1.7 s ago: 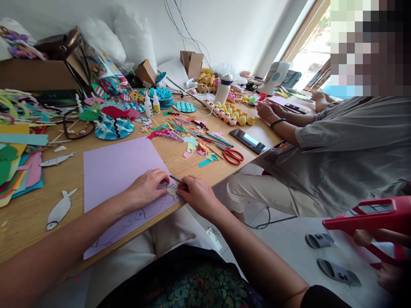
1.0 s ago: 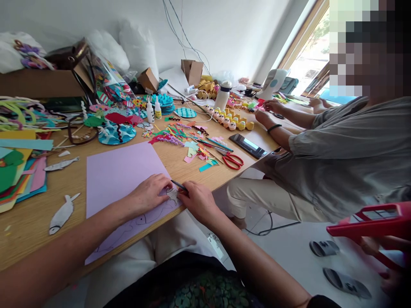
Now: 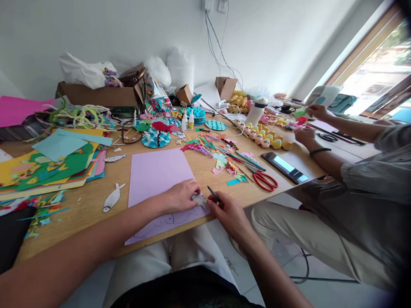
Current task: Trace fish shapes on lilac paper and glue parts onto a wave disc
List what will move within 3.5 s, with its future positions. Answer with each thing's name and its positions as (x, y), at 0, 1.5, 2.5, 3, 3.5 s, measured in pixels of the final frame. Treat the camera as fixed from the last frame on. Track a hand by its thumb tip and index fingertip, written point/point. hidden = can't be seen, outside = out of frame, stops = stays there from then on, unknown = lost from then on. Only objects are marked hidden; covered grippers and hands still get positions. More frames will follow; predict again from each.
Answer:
black pen: (215, 196) (172, 163) (173, 165) (179, 162) (179, 162)
small white fish template: (200, 201) (157, 173) (133, 148) stops
left hand: (195, 202)/(199, 197) (157, 172)/(160, 168) (133, 148)/(136, 147) (120, 177)/(124, 173) (108, 204)/(124, 194)
right hand: (209, 201)/(210, 205) (165, 176)/(166, 172) (174, 173)/(171, 175) (178, 169)/(175, 171) (178, 168)/(176, 171)

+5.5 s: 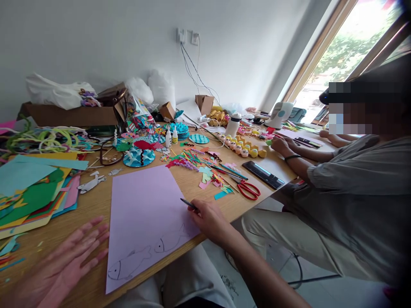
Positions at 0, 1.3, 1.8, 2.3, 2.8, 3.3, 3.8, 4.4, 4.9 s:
lilac paper sheet: (146, 218) (143, 260) (148, 257) (175, 232) (218, 194) (227, 192) (223, 195) (215, 182) (215, 182)
black pen: (189, 204) (196, 216) (202, 226) (224, 215) (256, 201) (257, 199) (260, 198) (162, 188) (167, 190)
right hand: (191, 211)/(189, 214) (188, 225)/(186, 226) (189, 243)/(188, 235) (216, 225)/(205, 212) (243, 205)/(240, 195) (247, 202)/(245, 194) (252, 200)/(250, 196) (168, 190)/(166, 192) (183, 163)/(183, 166)

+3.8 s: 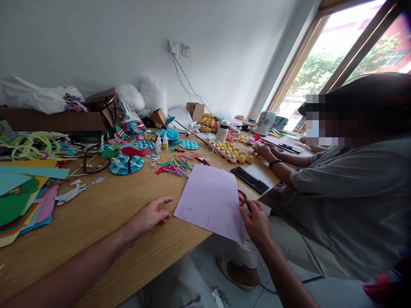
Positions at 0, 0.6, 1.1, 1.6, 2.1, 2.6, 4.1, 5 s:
lilac paper sheet: (212, 201) (203, 187) stops
black pen: (247, 204) (132, 183) (133, 160) stops
green fish with red and blue stripes on purple stem: hidden hidden hidden hidden hidden hidden (176, 151) (127, 149)
left hand: (172, 213)/(175, 201) (178, 244)/(190, 249) (175, 229)/(185, 232) (175, 231)/(185, 232) (167, 236)/(178, 241) (167, 228)/(170, 237) (166, 217)/(162, 228) (115, 155)/(120, 156)
right hand: (240, 206)/(238, 201) (156, 198)/(154, 200) (173, 169)/(173, 172) (175, 164)/(177, 162) unknown

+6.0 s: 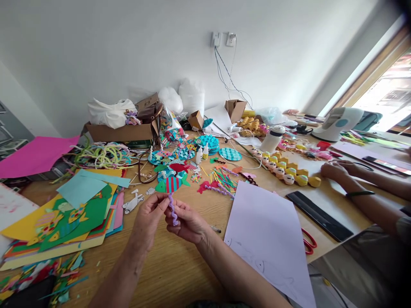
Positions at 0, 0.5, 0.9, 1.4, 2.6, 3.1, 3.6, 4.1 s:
green fish with red and blue stripes on purple stem: (171, 184) (172, 186) (169, 189) (166, 192) (164, 179) (172, 187) (171, 197) (165, 203)
left hand: (170, 199)/(171, 197) (170, 200)/(170, 198) (167, 195)/(165, 190) (169, 194)/(165, 192) (169, 194)/(166, 192) (178, 205)/(176, 205) (177, 214)/(174, 214) (173, 220)/(169, 218)
right hand: (174, 208)/(173, 210) (174, 209)/(173, 212) (174, 212)/(173, 214) (172, 215)/(170, 217) (173, 212)/(171, 212) (173, 216)/(175, 215) (175, 225)/(179, 221) (219, 191)/(217, 190)

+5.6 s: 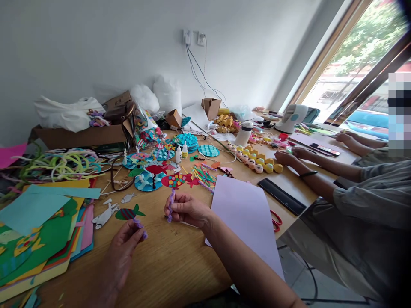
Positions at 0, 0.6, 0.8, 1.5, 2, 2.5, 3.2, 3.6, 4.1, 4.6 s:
green fish with red and blue stripes on purple stem: (128, 214) (141, 209) (152, 210) (144, 203) (145, 211) (152, 215) (149, 231) (152, 224) (150, 215) (153, 214)
red spotted fish on purple stem: (175, 181) (173, 178) (172, 179) (154, 197) (146, 203) (143, 211) (138, 212) (162, 195) (162, 191) (152, 193)
left hand: (146, 227)/(141, 225) (149, 229)/(141, 230) (151, 231)/(142, 232) (148, 203)/(146, 205) (145, 207)/(143, 211) (147, 214)/(141, 205) (153, 216)/(149, 206) (150, 218)/(150, 215) (160, 221)/(158, 224) (151, 224)/(147, 220)
right hand: (171, 207)/(169, 206) (172, 206)/(170, 206) (173, 206)/(170, 206) (157, 228)/(154, 229) (150, 219)/(154, 222) (160, 211)/(160, 215) (154, 217)/(155, 221) (156, 211)/(158, 215) (155, 213)/(153, 213) (205, 186)/(205, 187)

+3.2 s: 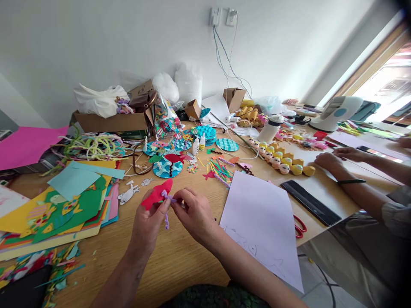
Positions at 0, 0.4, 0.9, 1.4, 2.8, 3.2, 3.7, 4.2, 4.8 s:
green fish with red and blue stripes on purple stem: (166, 214) (168, 208) (167, 200) stops
red spotted fish on purple stem: (157, 195) (180, 182) (179, 179) (170, 179) (160, 178) (150, 186) (150, 194) stops
red fish with green and yellow stripes on purple stem: (210, 175) (210, 175) (210, 175) (210, 175) (205, 171) (204, 175) (201, 177) (177, 197) (169, 203)
left hand: (172, 201)/(168, 192) (169, 202)/(168, 199) (177, 207)/(174, 209) (169, 208)/(164, 204) (163, 207)/(158, 203) (141, 209)/(135, 207) (135, 213)/(131, 211) (181, 216)/(179, 211) (179, 219)/(176, 216)
right hand: (172, 202)/(172, 206) (175, 196)/(176, 201) (173, 198)/(171, 198) (222, 180)/(221, 181) (207, 189)/(207, 192) (207, 192)/(207, 197) (204, 196)/(205, 201) (184, 216)/(186, 219) (225, 181)/(221, 181)

